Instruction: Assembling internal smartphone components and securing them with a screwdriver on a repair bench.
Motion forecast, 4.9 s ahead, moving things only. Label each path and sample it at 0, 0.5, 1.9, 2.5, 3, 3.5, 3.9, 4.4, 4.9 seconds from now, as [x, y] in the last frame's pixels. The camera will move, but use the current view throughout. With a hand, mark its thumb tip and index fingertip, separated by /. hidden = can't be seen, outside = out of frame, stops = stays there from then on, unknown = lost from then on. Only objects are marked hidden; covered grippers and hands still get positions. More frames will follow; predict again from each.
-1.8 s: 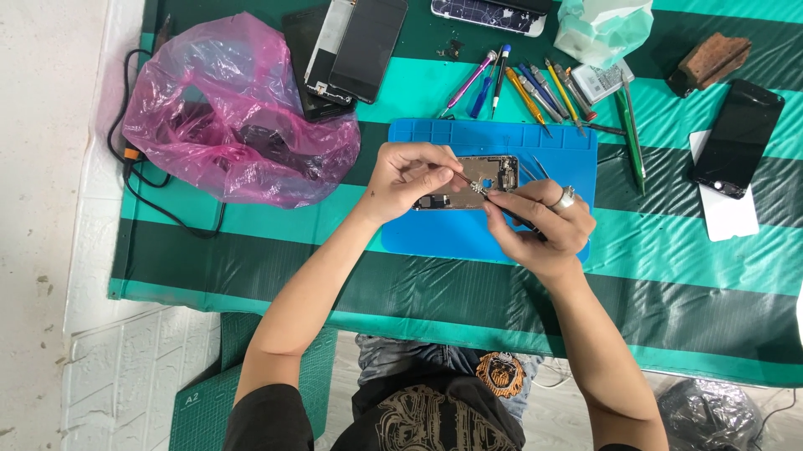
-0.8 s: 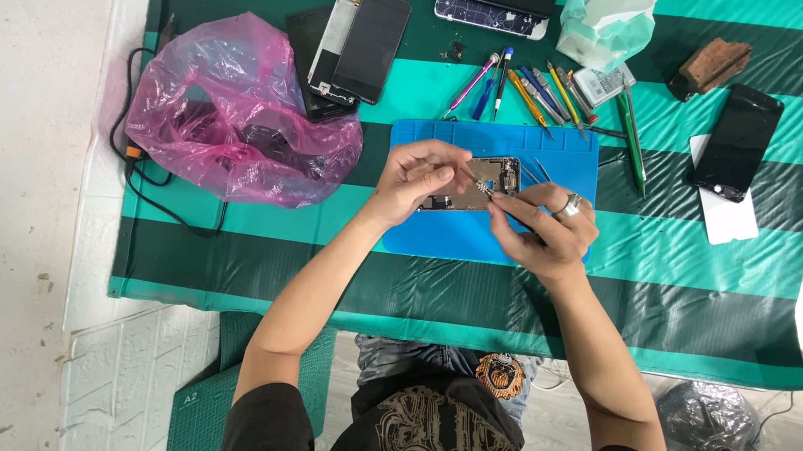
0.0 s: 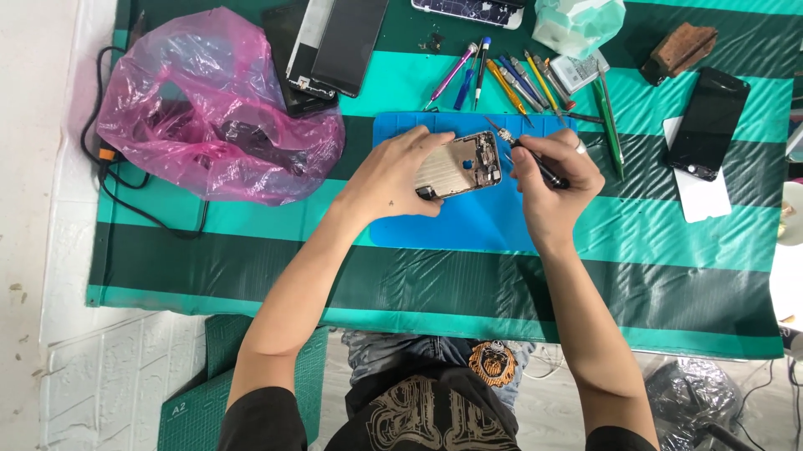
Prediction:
open gold smartphone housing: [452, 168] [468, 136] stops
black-handled precision screwdriver: [527, 154] [508, 168] [493, 170] [505, 167] [501, 164] [501, 165] [500, 164] [502, 165] [493, 162]
left hand: [432, 208]/[453, 139] [466, 185]/[454, 102] [471, 180]/[448, 110] [472, 179]/[441, 109] stops
right hand: [514, 148]/[523, 140] [492, 154]/[498, 149] [480, 154]/[483, 150] [486, 149]/[484, 144] [482, 150]/[478, 146] [481, 149]/[478, 146] [479, 150]/[478, 144] [481, 150]/[480, 143] [468, 152]/[485, 146]

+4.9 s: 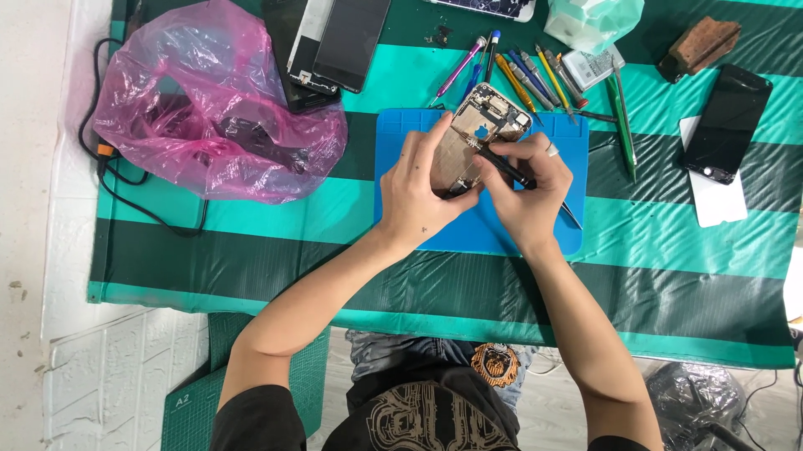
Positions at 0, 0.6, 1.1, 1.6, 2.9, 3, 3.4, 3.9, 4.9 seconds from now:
open gold smartphone housing: [476, 142] [479, 146] [481, 149] [482, 148] [483, 152] [484, 152] [484, 154] [483, 153] [484, 160]
left hand: [478, 184]/[449, 114] [481, 187]/[456, 117] [482, 190]/[457, 119] [483, 193]/[457, 121] [484, 196]/[459, 123] [484, 198]/[460, 124] [486, 196]/[461, 123] [483, 198]/[459, 124] [490, 205]/[461, 132]
right hand: [475, 153]/[493, 147] [477, 152]/[491, 149] [483, 154]/[495, 153] [488, 157]/[495, 155] [490, 155]/[499, 158] [476, 161]/[499, 145] [487, 156]/[499, 151] [472, 163]/[500, 146] [494, 156]/[502, 151]

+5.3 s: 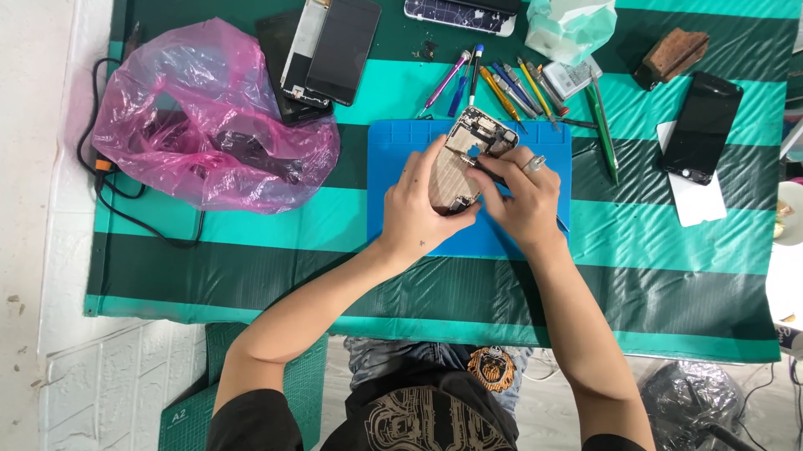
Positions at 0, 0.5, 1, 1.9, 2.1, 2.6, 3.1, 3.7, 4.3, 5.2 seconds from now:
open gold smartphone housing: [468, 162] [468, 162] [469, 168] [472, 164] [473, 164] [473, 165] [470, 218] [455, 217] stops
black-handled precision screwdriver: [488, 173] [494, 171] [505, 174] [554, 166] [560, 159] [560, 169] [603, 143] [533, 159] [500, 172] [505, 171]
left hand: [478, 205]/[445, 136] [479, 207]/[447, 138] [478, 211]/[452, 140] [483, 211]/[457, 130] [480, 210]/[460, 135] [479, 211]/[461, 137] [454, 248]/[480, 187] [457, 174]/[453, 143] [461, 163]/[458, 164] [389, 99]/[387, 95]
right hand: [472, 164]/[480, 162] [469, 158]/[482, 159] [488, 153]/[498, 147] [586, 144]/[579, 143] [598, 142]/[586, 149] [597, 150]/[585, 153] [641, 121]/[629, 130] [536, 126]/[539, 132] [500, 145]/[502, 146] [504, 147]/[509, 151]

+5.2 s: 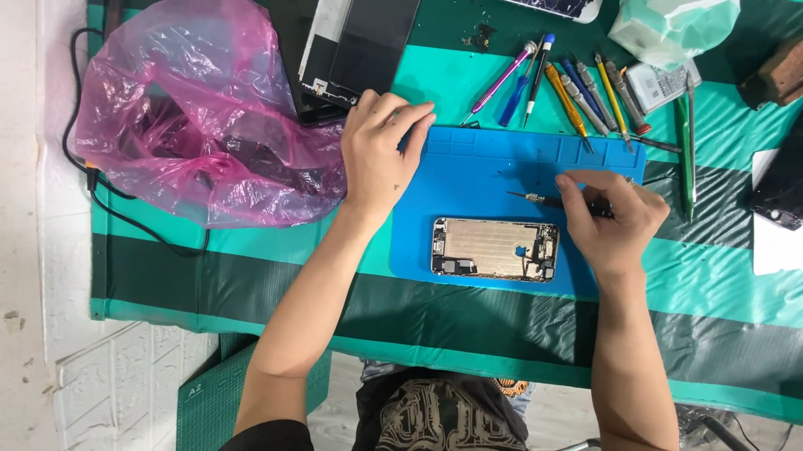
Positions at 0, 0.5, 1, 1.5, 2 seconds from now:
black-handled precision screwdriver: [562, 203] [548, 209] [545, 211] [557, 216] [529, 220]
left hand: [433, 111]/[431, 105] [429, 110]/[432, 97] [427, 110]/[434, 96] [422, 115]/[435, 98] [414, 123]/[441, 110]
right hand: [565, 174]/[570, 178] [543, 183]/[552, 186] [536, 186]/[545, 187] [564, 190]/[574, 210] [522, 200]/[541, 217]

